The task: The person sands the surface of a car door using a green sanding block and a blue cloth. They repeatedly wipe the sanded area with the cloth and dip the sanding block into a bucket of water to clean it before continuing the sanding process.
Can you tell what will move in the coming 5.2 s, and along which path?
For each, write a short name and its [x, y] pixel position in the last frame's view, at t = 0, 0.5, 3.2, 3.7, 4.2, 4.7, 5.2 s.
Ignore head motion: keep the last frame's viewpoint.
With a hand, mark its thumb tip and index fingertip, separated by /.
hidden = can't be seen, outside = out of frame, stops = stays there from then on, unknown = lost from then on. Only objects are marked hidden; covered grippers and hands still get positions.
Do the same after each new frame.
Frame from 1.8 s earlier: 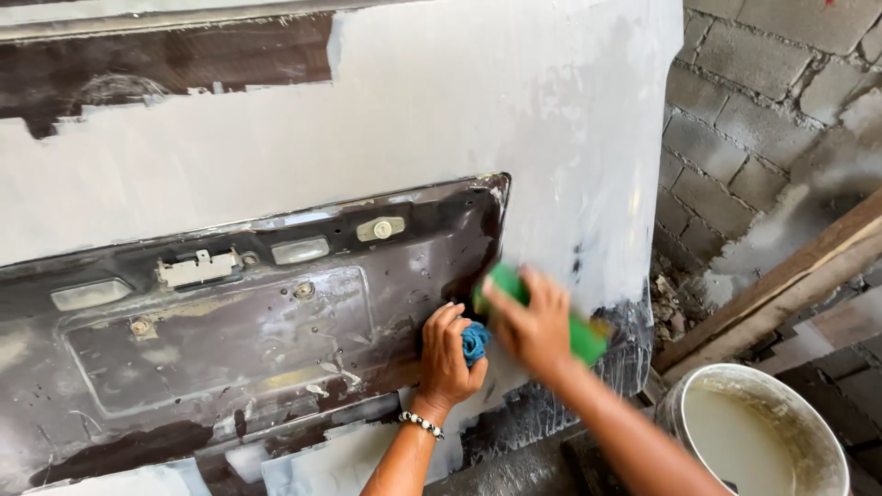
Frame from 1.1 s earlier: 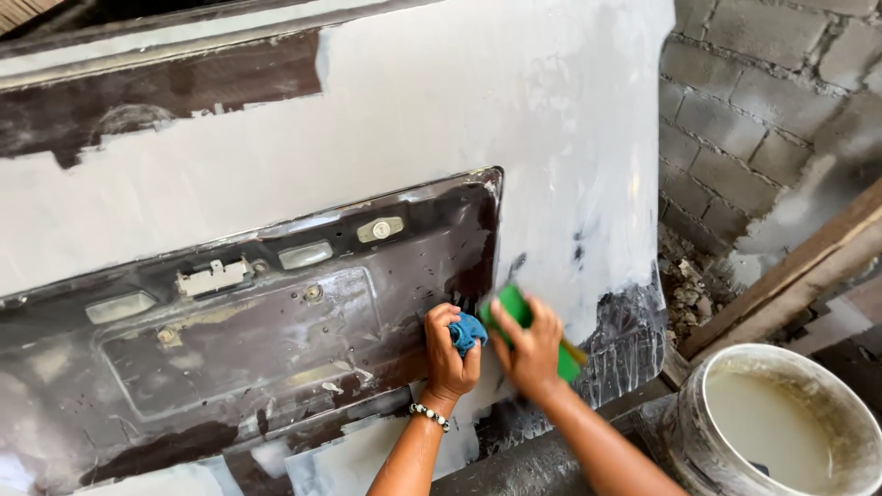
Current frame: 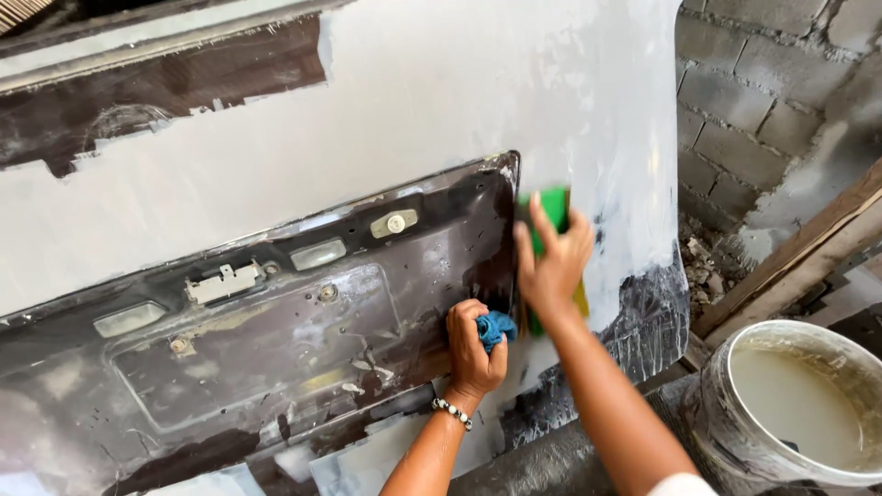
green sanding block with sandpaper: [554, 259] [553, 273] hidden hidden hidden [836, 429] [833, 449]
blue cloth: [495, 329] [494, 333] [705, 98] [585, 124] [651, 126] [531, 195] [579, 201]
left hand: [501, 336]/[487, 312] [504, 334]/[490, 310] [692, 119]/[715, 76] [601, 147]/[608, 96] [695, 141]/[697, 113] [565, 213]/[572, 177] [618, 201]/[623, 163]
right hand: [520, 229]/[534, 199] [526, 245]/[538, 216] unknown

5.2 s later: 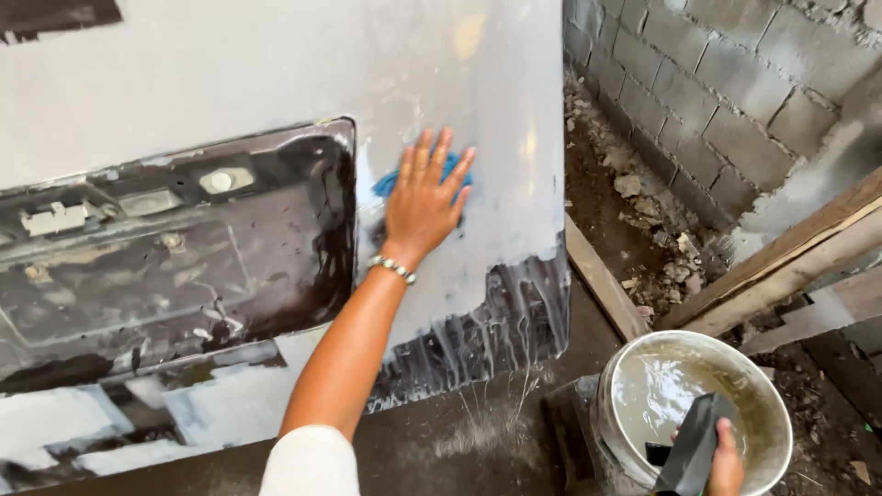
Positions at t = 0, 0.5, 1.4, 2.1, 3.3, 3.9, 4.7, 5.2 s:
green sanding block with sandpaper: [693, 449] [695, 438] [682, 434] [680, 428] [681, 426] [682, 432] [506, 402] [565, 454]
blue cloth: [425, 178] [533, 165] [505, 243] [376, 330] [368, 370] [537, 318] [400, 375] [519, 325]
left hand: [469, 182]/[471, 143] [572, 182]/[580, 152] [546, 250]/[541, 215] [416, 338]/[422, 309] [394, 387]/[410, 361] [549, 344]/[577, 329] [410, 392]/[447, 378] [534, 360]/[546, 348]
right hand: [724, 415]/[691, 411] [723, 409]/[688, 405] [709, 403]/[675, 399] [707, 391]/[670, 396] [707, 391]/[671, 393] [710, 395]/[674, 398] [512, 368]/[530, 344] [581, 418]/[593, 403]

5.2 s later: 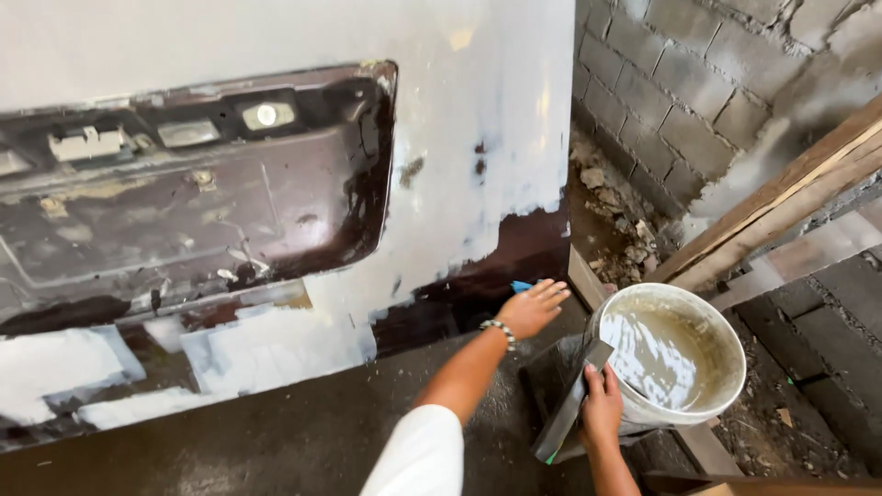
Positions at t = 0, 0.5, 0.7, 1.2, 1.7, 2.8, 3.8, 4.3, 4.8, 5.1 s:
green sanding block with sandpaper: [572, 402] [489, 423] [466, 440] [504, 410] [673, 394] [647, 360] [624, 374] [511, 241] [471, 247] [509, 208]
blue cloth: [531, 289] [347, 355] [344, 380] [547, 374] [688, 349] [738, 361] [521, 175] [486, 72] [483, 79] [486, 82]
left hand: [544, 320]/[555, 311] [359, 378]/[383, 364] [349, 397]/[361, 373] [558, 365]/[548, 366] [692, 364]/[679, 333] [756, 372]/[727, 363] [513, 185]/[526, 156] [493, 91]/[498, 53] [490, 96]/[494, 57] [491, 98]/[496, 60]
right hand: [588, 368]/[596, 359] [501, 383]/[502, 371] [473, 392]/[467, 394] [527, 366]/[505, 368] [687, 362]/[672, 363] [694, 355]/[662, 352] [648, 336]/[627, 338] [505, 215]/[539, 192] [468, 216]/[497, 189] [494, 187]/[521, 163]

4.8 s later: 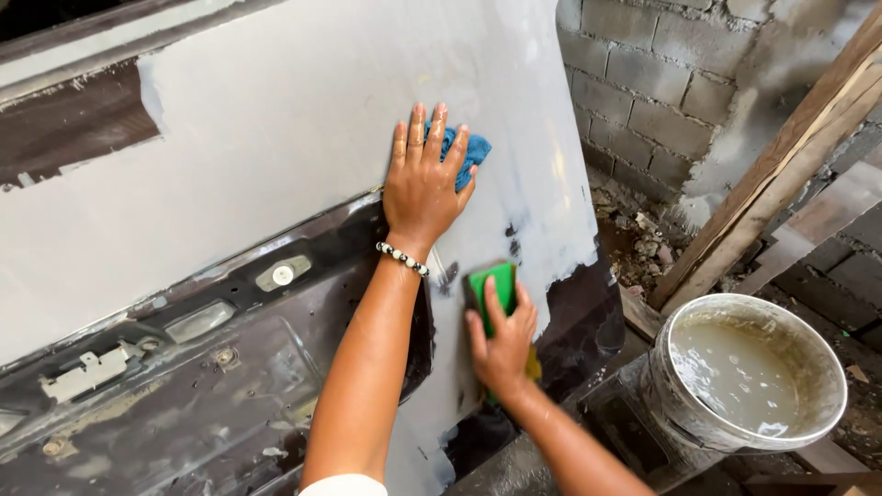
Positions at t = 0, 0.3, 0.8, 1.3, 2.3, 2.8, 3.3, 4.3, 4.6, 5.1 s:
green sanding block with sandpaper: [502, 331] [528, 274] [503, 314] [499, 329] [533, 313] [551, 316] [558, 310] [599, 274] [567, 330] [624, 268]
blue cloth: [460, 152] [464, 154] [463, 149] [463, 151] [465, 155] [466, 160] [471, 167] [543, 216] stops
left hand: [473, 166]/[466, 126] [475, 168]/[468, 128] [474, 164]/[467, 127] [474, 165]/[467, 127] [471, 180]/[472, 134] [473, 183]/[476, 137] [477, 189]/[480, 146] [544, 235]/[552, 199] [541, 236]/[549, 198] [538, 232]/[544, 194]
right hand: [486, 295]/[508, 259] [503, 254]/[525, 222] [483, 287]/[494, 258] [477, 298]/[488, 269] [529, 279]/[556, 249] [559, 271]/[587, 250] [561, 271]/[587, 251] [593, 243]/[619, 230] [554, 300]/[575, 273] [594, 284]/[588, 245]

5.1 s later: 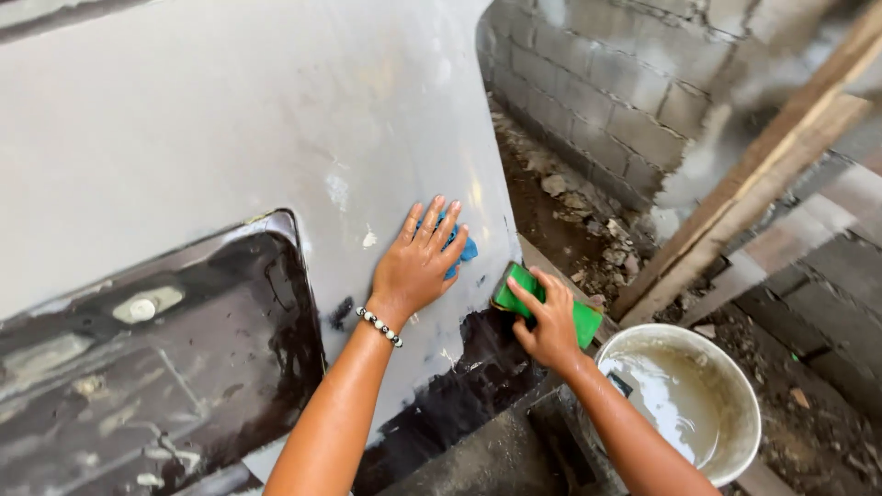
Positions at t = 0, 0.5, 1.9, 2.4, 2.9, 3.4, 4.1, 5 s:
green sanding block with sandpaper: [547, 306] [558, 307] [565, 274] [563, 277] [529, 175] [511, 126] [502, 146] [500, 89]
blue cloth: [456, 249] [458, 239] [462, 235] [464, 239] [464, 237] [453, 241] [419, 154] [419, 146]
left hand: [454, 265]/[460, 226] [461, 255]/[464, 214] [466, 256]/[467, 212] [468, 260]/[468, 211] [468, 259]/[466, 208] [452, 252]/[452, 190] [426, 172]/[415, 105] [425, 166]/[410, 79]
right hand: [518, 319]/[510, 279] [510, 314]/[509, 285] [511, 292]/[505, 275] [519, 298]/[511, 276] [482, 182]/[482, 147] [457, 122]/[460, 79] [451, 122]/[456, 79] [435, 57]/[443, 5]

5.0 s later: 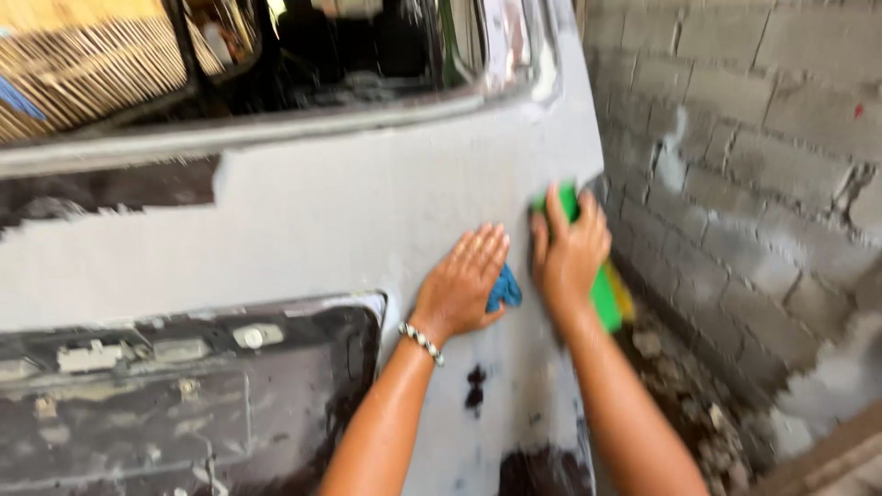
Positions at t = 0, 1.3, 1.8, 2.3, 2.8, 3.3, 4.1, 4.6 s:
green sanding block with sandpaper: [582, 258] [602, 217] [599, 234] [596, 246] [587, 242] [559, 248] [457, 392] [523, 273]
blue cloth: [502, 287] [500, 290] [500, 294] [499, 289] [487, 271] [444, 253] [462, 211] [409, 227]
left hand: [503, 303]/[506, 236] [506, 305]/[504, 240] [503, 304]/[505, 242] [503, 300]/[503, 240] [482, 285]/[495, 247] [448, 264]/[452, 237] [481, 218]/[492, 207] [414, 231]/[423, 194]
right hand: [532, 223]/[546, 190] [555, 186]/[569, 156] [558, 203]/[572, 172] [545, 221]/[560, 190] [539, 210]/[557, 178] [520, 210]/[541, 181] [422, 368]/[430, 336] [488, 231]/[507, 200]

